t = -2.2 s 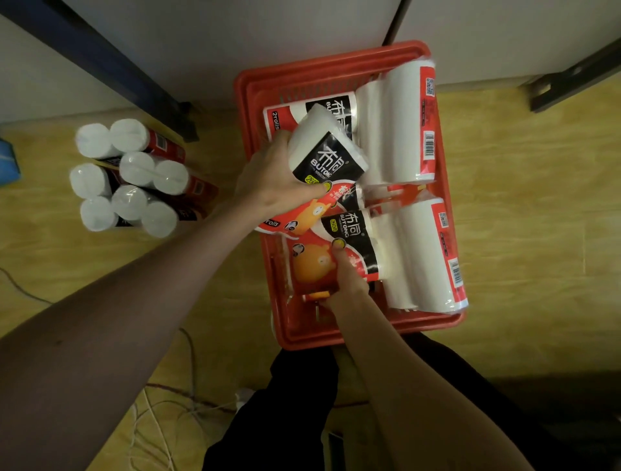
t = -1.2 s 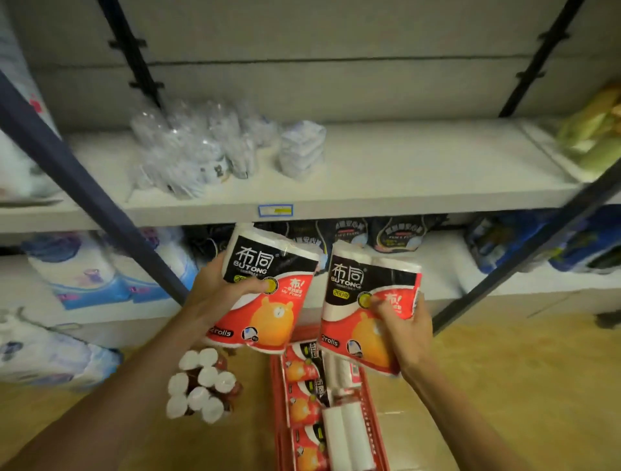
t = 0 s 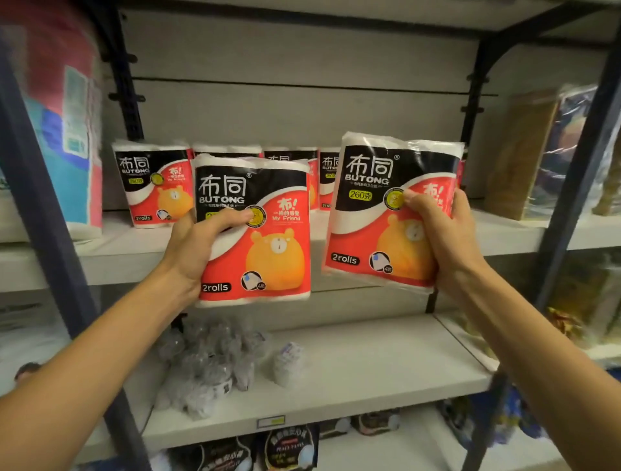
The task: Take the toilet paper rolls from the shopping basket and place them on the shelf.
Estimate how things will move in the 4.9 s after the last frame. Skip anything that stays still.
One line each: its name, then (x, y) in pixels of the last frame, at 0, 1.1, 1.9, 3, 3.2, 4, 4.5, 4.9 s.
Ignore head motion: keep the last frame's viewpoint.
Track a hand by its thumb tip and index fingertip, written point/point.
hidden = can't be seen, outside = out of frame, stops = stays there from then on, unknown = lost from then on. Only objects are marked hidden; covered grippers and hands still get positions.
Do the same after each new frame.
red and black toilet paper two-pack: (252, 229) (241, 190) (325, 194) (359, 174) (355, 180) (355, 181) (357, 181) hidden
red and black toilet paper two-pack: (392, 212) (296, 181) hidden (296, 181) (296, 181) (296, 181) (296, 181) hidden
left hand: (248, 214)/(243, 199) (241, 171)/(235, 174) (324, 180)/(313, 182) (304, 170)/(304, 177) (296, 168)/(295, 175) (308, 179)/(295, 184) (303, 227)/(308, 233) (327, 412)/(331, 420)
right hand: (404, 195)/(425, 188) (297, 177)/(311, 170) (342, 168)/(353, 161) (361, 168)/(373, 163) (357, 178)/(366, 171) (361, 188)/(379, 172) (362, 198)/(367, 207) (354, 389)/(359, 398)

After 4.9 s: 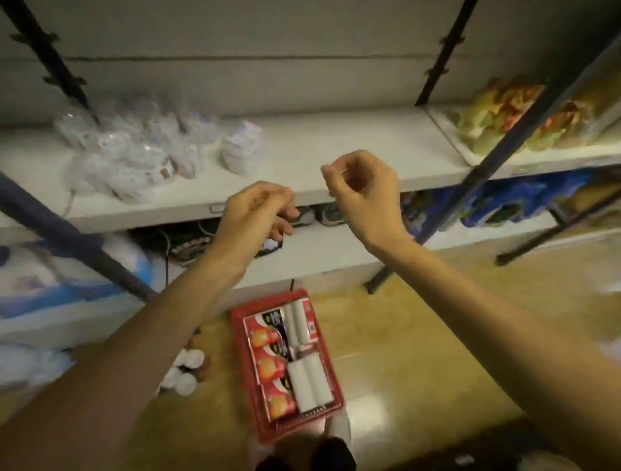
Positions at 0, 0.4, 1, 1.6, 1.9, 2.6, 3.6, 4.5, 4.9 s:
red and black toilet paper two-pack: (310, 382) (310, 382) (310, 382) (311, 380) (309, 380) (301, 386) (280, 393) (277, 386) (277, 381)
left hand: (288, 192)/(293, 199) (284, 332)/(288, 334) (304, 380)/(300, 380) (328, 376)/(302, 376) (327, 379)/(313, 357) (317, 385)/(302, 361) (288, 394)/(272, 376) (268, 373)/(261, 377) (269, 367)/(259, 370)
right hand: (325, 164)/(331, 176) (337, 326)/(340, 331) (326, 360)/(328, 360) (337, 355)/(334, 356) (336, 357)/(334, 358) (328, 358)/(327, 360) (319, 362)/(318, 363) (315, 356)/(314, 357) (301, 332)/(314, 325)

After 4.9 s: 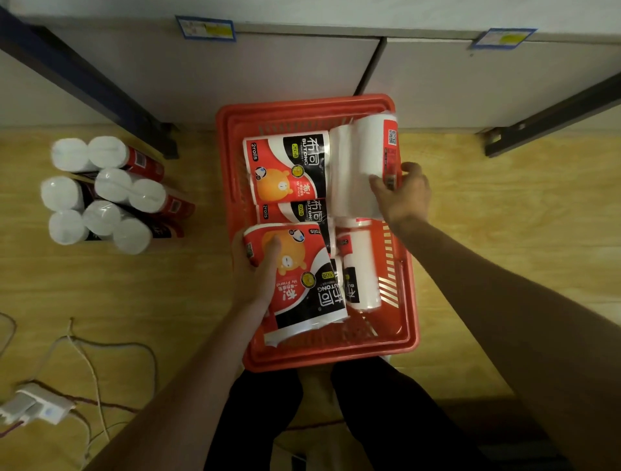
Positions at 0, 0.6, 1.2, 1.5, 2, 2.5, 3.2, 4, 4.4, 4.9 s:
red and black toilet paper two-pack: (295, 282) (290, 277) (236, 284) (213, 258) (181, 232) hidden hidden hidden hidden hidden
red and black toilet paper two-pack: (364, 167) (358, 181) (364, 199) (391, 204) (418, 200) hidden hidden hidden hidden hidden
left hand: (282, 233)/(262, 231) (272, 231)/(268, 233) (196, 230)/(174, 221) (151, 191)/(121, 182) (77, 125)/(75, 133) unknown
right hand: (369, 175)/(398, 168) (327, 182)/(371, 175) (373, 236)/(380, 176) (398, 248)/(389, 185) (405, 231)/(448, 133) unknown

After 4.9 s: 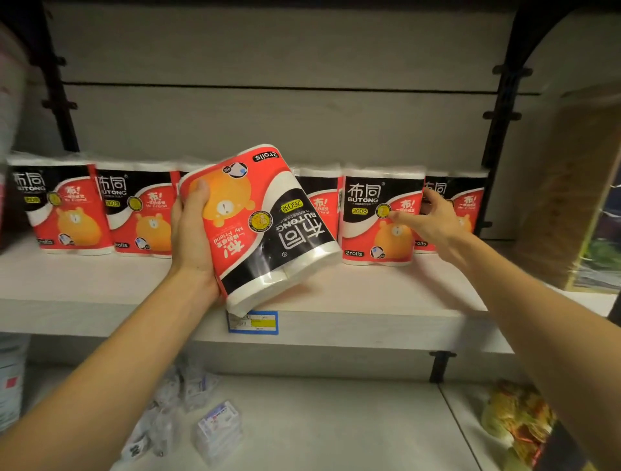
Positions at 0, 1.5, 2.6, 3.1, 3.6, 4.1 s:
red and black toilet paper two-pack: (260, 227) (292, 196) (486, 219) (464, 216) (466, 217) (430, 241)
left hand: (213, 184)/(218, 192) (274, 223)/(281, 221) (314, 210)/(318, 213) (306, 200)/(306, 200) (294, 215)/(295, 218) (160, 264)/(153, 280)
right hand: (389, 214)/(407, 195) (314, 202)/(340, 207) (488, 213)/(515, 191) (468, 207)/(483, 198) (469, 211)/(502, 201) (304, 216)/(303, 227)

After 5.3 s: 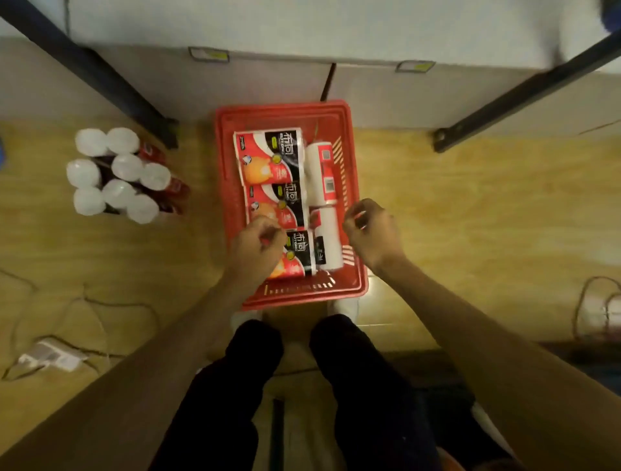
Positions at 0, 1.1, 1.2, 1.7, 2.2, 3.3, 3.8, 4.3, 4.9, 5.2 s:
left hand: (282, 231)/(284, 235) (294, 257)/(289, 230) (295, 260)/(290, 230) (296, 257)/(289, 229) (295, 272)/(284, 235) unknown
right hand: (343, 216)/(347, 216) (309, 230)/(333, 226) (311, 230)/(331, 226) (309, 237)/(335, 223) (311, 245)/(341, 229) unknown

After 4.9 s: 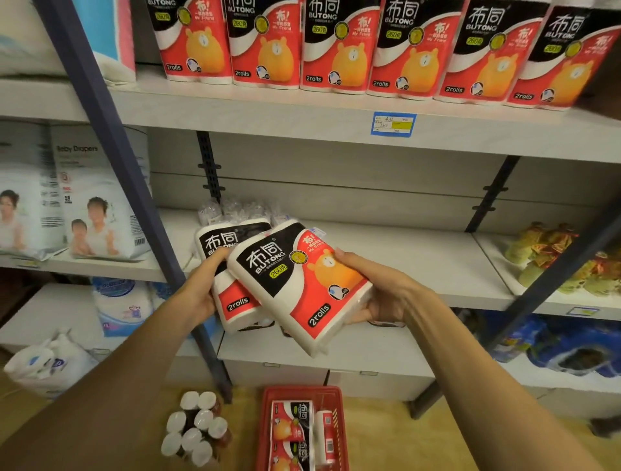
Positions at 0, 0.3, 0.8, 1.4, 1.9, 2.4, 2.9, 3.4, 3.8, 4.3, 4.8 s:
red and black toilet paper two-pack: (238, 274) (228, 275) (242, 177) (357, 109) (453, 29) (481, 24) (506, 25) (492, 25) (483, 15) (496, 49) (505, 51)
red and black toilet paper two-pack: (299, 284) (293, 277) (358, 176) (565, 63) outside (601, 49) (586, 60) (609, 44) stops
left hand: (237, 249)/(243, 253) (227, 245)/(235, 249) (231, 151)/(242, 155) (343, 69)/(355, 72) outside outside outside outside outside outside/(419, 14) (433, 11)/(422, 25)
right hand: (330, 257)/(330, 276) (325, 250)/(322, 263) (377, 174)/(361, 179) (619, 31)/(565, 75) outside (609, 43)/outside (600, 52)/outside outside/(535, 2) (498, 9)/outside (497, 43)/(521, 38) (512, 52)/(563, 31)

